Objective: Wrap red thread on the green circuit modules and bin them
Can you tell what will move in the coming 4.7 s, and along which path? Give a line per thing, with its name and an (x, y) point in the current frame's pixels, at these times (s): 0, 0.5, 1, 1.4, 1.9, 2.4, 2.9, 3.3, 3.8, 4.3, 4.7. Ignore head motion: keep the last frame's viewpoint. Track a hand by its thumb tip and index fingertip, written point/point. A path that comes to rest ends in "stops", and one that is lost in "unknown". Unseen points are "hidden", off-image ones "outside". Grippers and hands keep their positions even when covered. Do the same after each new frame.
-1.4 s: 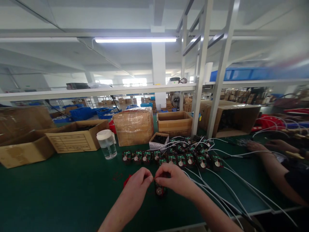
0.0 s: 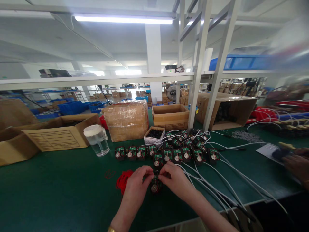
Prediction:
right hand: (161, 178)/(161, 178) (162, 177)/(162, 178) (162, 175)/(160, 173) (162, 173)/(160, 173) (159, 174)/(157, 174) (156, 174)/(156, 173) (156, 173)/(154, 174) (159, 172)/(157, 173) (160, 170)/(158, 173) (158, 171)/(158, 174) (159, 172)/(157, 174)

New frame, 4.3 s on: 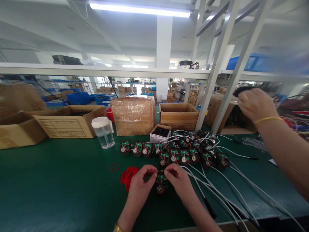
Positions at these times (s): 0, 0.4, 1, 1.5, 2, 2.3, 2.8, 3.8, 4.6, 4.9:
left hand: (156, 173)/(157, 171) (156, 173)/(156, 172) (155, 176)/(156, 172) (154, 182)/(157, 172) (152, 191)/(156, 172) (154, 192)/(155, 173) (157, 195)/(159, 175) (156, 175)/(157, 173) (155, 190)/(154, 181) (156, 190)/(155, 182)
right hand: (165, 171)/(164, 173) (166, 172)/(164, 174) (168, 175)/(164, 173) (171, 184)/(165, 172) (171, 193)/(165, 172) (170, 194)/(165, 172) (171, 193)/(165, 172) (162, 173)/(160, 175) (172, 184)/(164, 172) (171, 191)/(165, 171)

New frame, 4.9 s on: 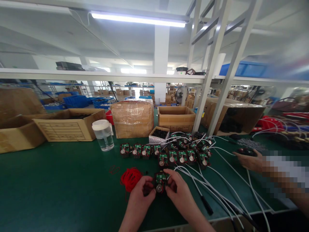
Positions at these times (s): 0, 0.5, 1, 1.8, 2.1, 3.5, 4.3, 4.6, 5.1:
left hand: (155, 190)/(154, 182) (157, 191)/(155, 183) (156, 191)/(155, 182) (157, 191)/(155, 184) (158, 190)/(156, 180) (156, 193)/(156, 173) stops
right hand: (170, 190)/(164, 171) (169, 193)/(164, 171) (170, 194)/(165, 171) (169, 194)/(164, 171) (167, 194)/(165, 171) (169, 194)/(164, 171) stops

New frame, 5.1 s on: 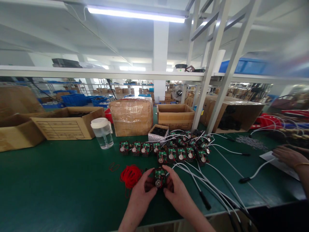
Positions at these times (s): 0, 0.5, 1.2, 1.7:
left hand: (156, 188)/(154, 171) (157, 189)/(154, 171) (155, 193)/(154, 171) (153, 181)/(154, 171)

